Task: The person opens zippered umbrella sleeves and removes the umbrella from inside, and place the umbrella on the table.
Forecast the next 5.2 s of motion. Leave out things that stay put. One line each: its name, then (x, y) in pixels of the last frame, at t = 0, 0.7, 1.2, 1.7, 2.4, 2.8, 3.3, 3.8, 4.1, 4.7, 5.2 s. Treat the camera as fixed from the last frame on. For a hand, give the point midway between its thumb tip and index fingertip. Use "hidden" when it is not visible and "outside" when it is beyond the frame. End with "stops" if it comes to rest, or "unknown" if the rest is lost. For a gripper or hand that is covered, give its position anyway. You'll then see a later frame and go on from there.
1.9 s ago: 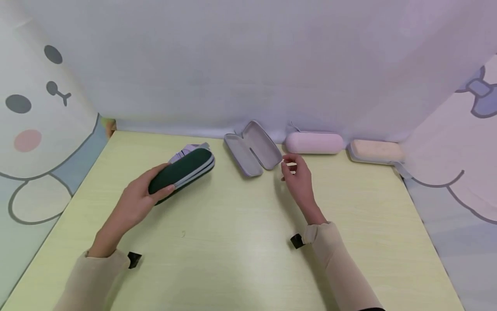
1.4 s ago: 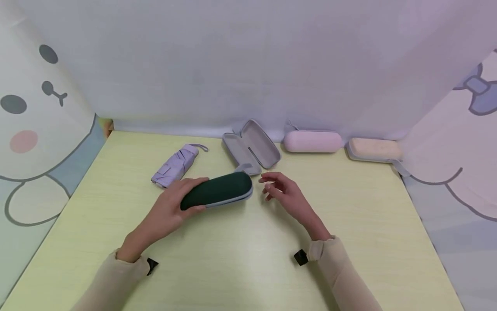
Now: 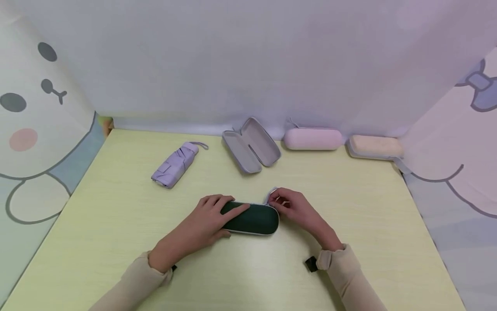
left hand: (238, 224) (241, 223) (241, 223) (241, 222) (242, 220) (242, 219) (245, 217) (246, 216) stops
right hand: (270, 207) (274, 207) (278, 209) (281, 211) (287, 217) (288, 219) (289, 222) (289, 224) (288, 225) (285, 227) (282, 229)

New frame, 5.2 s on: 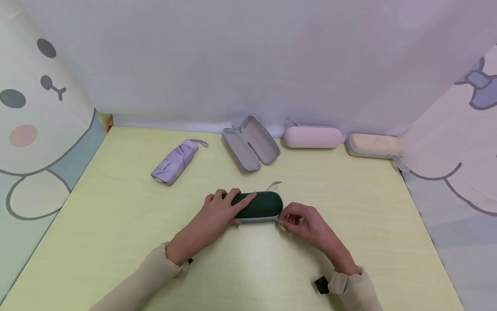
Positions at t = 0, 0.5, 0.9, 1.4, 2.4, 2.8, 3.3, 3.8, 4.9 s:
dark green zippered umbrella case: (251, 207) (253, 206) (253, 206) (256, 205) (260, 208) (259, 211) stops
left hand: (248, 211) (251, 211) (252, 211) (255, 210) (256, 216) (252, 236) (254, 242) (257, 243) (262, 241)
right hand: (281, 226) (282, 225) (280, 225) (277, 224) (278, 222) (281, 218) (283, 215) stops

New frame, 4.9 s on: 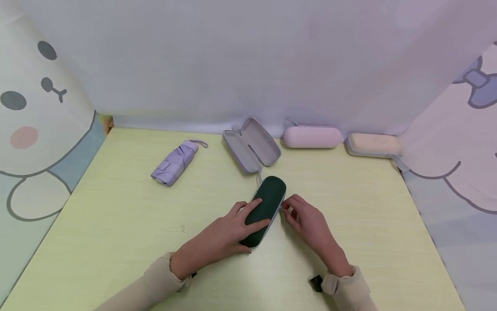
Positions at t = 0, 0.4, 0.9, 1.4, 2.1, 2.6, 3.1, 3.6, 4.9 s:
left hand: (262, 241) (261, 241) (262, 240) (264, 241) (268, 242) (272, 243) (274, 242) (276, 241) (278, 239)
right hand: (285, 214) (287, 215) (284, 219) (283, 222) (285, 222) (287, 222) (287, 225) (286, 231) (287, 245)

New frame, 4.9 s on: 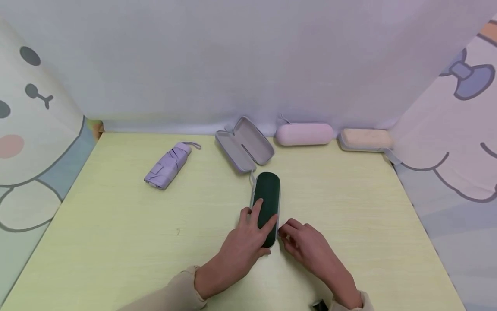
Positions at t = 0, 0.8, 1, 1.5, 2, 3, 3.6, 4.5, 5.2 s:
dark green zippered umbrella case: (266, 210) (267, 211) (265, 212) (267, 214) (266, 223) (257, 224) stops
left hand: (274, 237) (276, 225) (275, 216) (274, 202) (265, 210) (245, 215) stops
right hand: (283, 243) (283, 246) (282, 246) (289, 245) (294, 241) (286, 226) (286, 223) (286, 228) (295, 235)

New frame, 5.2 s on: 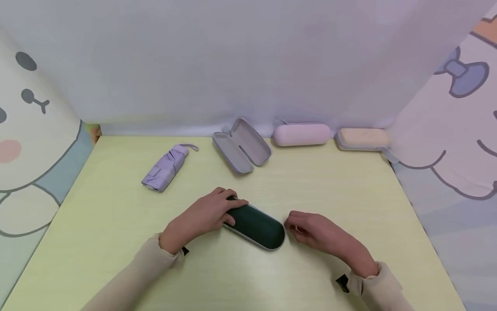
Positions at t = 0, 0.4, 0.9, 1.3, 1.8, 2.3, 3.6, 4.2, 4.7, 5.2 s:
right hand: (292, 235) (293, 237) (295, 238) (295, 239) (292, 241) (290, 242) (274, 241) (262, 242) (254, 242) (248, 242)

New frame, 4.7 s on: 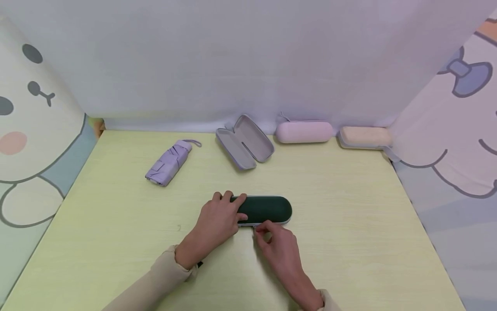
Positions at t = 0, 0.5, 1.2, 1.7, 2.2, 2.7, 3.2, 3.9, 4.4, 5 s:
dark green zippered umbrella case: (259, 211) (259, 210) (259, 210) (258, 210) (259, 209) (256, 206) (257, 209) (253, 213) stops
left hand: (246, 209) (245, 208) (243, 208) (242, 207) (244, 208) (247, 200) (246, 198) (243, 200) (241, 200) (236, 199)
right hand: (256, 237) (251, 236) (247, 237) (247, 237) (253, 231) (282, 208) (276, 208) (266, 211) stops

